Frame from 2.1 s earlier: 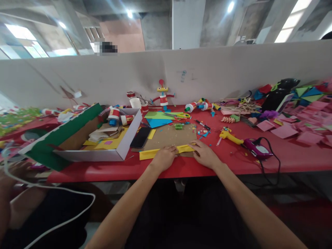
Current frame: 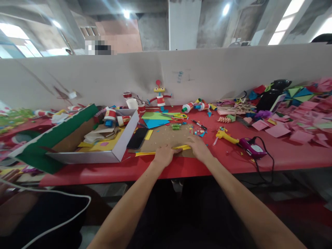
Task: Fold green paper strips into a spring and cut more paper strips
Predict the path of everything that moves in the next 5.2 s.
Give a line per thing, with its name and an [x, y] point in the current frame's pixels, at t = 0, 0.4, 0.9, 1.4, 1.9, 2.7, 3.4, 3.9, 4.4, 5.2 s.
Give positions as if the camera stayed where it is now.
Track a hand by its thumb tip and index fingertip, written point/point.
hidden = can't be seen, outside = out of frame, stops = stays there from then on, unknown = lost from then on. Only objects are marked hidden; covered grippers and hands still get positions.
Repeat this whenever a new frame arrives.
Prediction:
left hand: [173, 151]/[181, 149] [172, 152]/[177, 150] [166, 153]/[166, 153] [150, 157]/[151, 157] [138, 160]/[139, 157] [167, 163]/[163, 151] [160, 160]/[156, 148] [178, 154]/[177, 145] [174, 154]/[177, 150] [176, 156]/[176, 157]
right hand: [190, 146]/[184, 144] [181, 158]/[178, 147] [177, 160]/[174, 150] [177, 161]/[173, 151] [177, 161]/[174, 151] [177, 161]/[174, 151] [177, 161]/[173, 151] [178, 159]/[180, 143] [181, 158]/[179, 150] [188, 153]/[187, 155]

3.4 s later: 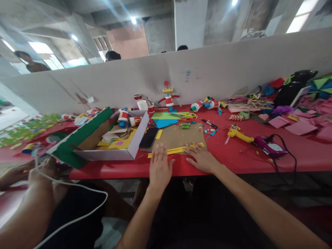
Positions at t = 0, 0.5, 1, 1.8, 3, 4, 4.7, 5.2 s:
long yellow paper strip: [176, 150] [177, 150] [176, 152] [177, 153] [176, 153] [167, 165] stops
left hand: [172, 158]/[167, 146] [189, 152]/[187, 144] [185, 152]/[187, 148] [187, 154]/[186, 155] [189, 151]/[188, 153] [184, 155]/[189, 155] [187, 157]/[190, 156] [192, 157]/[193, 155]
right hand: [188, 159]/[184, 149] [189, 157]/[190, 142] [192, 156]/[189, 148] [198, 151]/[197, 153] [195, 155]/[195, 156] [196, 157]/[193, 156] [196, 156]/[195, 156] [197, 154]/[198, 153]

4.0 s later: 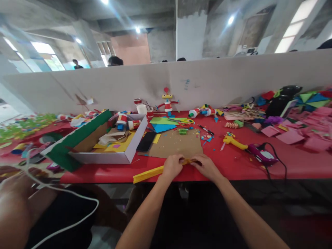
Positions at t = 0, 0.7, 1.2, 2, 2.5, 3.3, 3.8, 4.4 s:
long yellow paper strip: [164, 169] [164, 168] [166, 168] [166, 168] [169, 161] [174, 158] [176, 156] [179, 153]
left hand: [182, 160]/[186, 159] [184, 161]/[187, 161] [189, 161]/[190, 160] [188, 160]/[189, 160] [186, 157]/[189, 156] [182, 155]/[184, 155] [181, 156]/[185, 155] [172, 154]/[176, 155]
right hand: [193, 162]/[190, 161] [193, 161]/[192, 161] [194, 159]/[195, 158] [196, 157]/[194, 156] [194, 154]/[191, 156] [197, 153]/[192, 154] stops

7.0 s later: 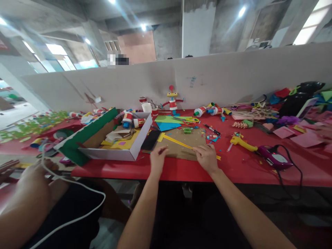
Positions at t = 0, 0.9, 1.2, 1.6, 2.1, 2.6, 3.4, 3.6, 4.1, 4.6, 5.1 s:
long yellow paper strip: [189, 147] [189, 155] [189, 156] [186, 153] [191, 152] [188, 151] [181, 151] [180, 154] stops
left hand: [166, 148]/[165, 145] [175, 146]/[173, 147] [168, 144]/[168, 145] [185, 152]/[183, 148] [173, 151]/[172, 149] [184, 152]/[189, 150] [174, 155]/[178, 154] [184, 154]/[187, 150] [186, 154]/[194, 149] stops
right hand: [195, 149]/[192, 150] [199, 160]/[199, 163] [202, 162]/[202, 165] [194, 156]/[192, 157] [193, 153]/[191, 155] [189, 150]/[187, 150] [202, 148]/[198, 148] [202, 148]/[199, 148] [203, 147]/[199, 147] [212, 148]/[206, 143] [202, 146]/[201, 147]

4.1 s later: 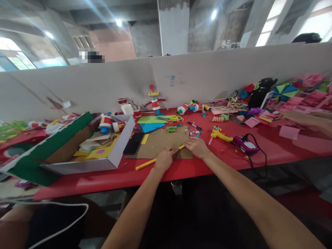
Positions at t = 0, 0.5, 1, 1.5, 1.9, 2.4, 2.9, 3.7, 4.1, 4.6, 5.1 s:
long yellow paper strip: [164, 156] [164, 157] [163, 157] [159, 154] [153, 161] [153, 165] [153, 164] [177, 149] [168, 176] [176, 162] [177, 145]
left hand: [171, 154]/[178, 148] [171, 154]/[179, 149] [172, 153]/[178, 150] [176, 145]/[177, 150] [174, 148]/[174, 152] [173, 148]/[175, 151] [173, 150]/[174, 154] [176, 153]/[176, 157] [177, 157]/[178, 158] [178, 166]/[176, 170] [147, 167]/[146, 173]
right hand: [186, 144]/[183, 145] [195, 145]/[189, 141] [185, 144]/[185, 145] [180, 145]/[181, 141] [177, 146]/[177, 147] [177, 146]/[176, 147] [177, 146]/[175, 149] [179, 145]/[179, 146] [179, 143]/[180, 146] [186, 138]/[188, 139] [194, 135]/[195, 137]

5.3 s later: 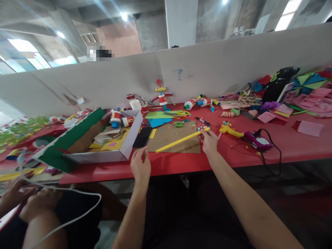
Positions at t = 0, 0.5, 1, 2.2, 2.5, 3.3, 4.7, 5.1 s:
long yellow paper strip: [183, 140] [181, 143] [176, 145] [179, 142] [181, 139] [174, 148] stops
yellow hot glue gun: [230, 131] [230, 131] [230, 131] [230, 131] [230, 131] [226, 129] [201, 137] [205, 134]
left hand: [149, 152]/[150, 149] [183, 142]/[183, 139] [177, 144]/[178, 148] [168, 150]/[165, 154] [167, 148]/[167, 142] [180, 143]/[182, 142] stops
right hand: [202, 129]/[203, 132] [195, 131]/[196, 132] [195, 131]/[194, 133] [197, 131]/[198, 132] [198, 130]/[198, 132] [226, 132]/[225, 128] [196, 140]/[198, 143] [199, 137]/[201, 140]

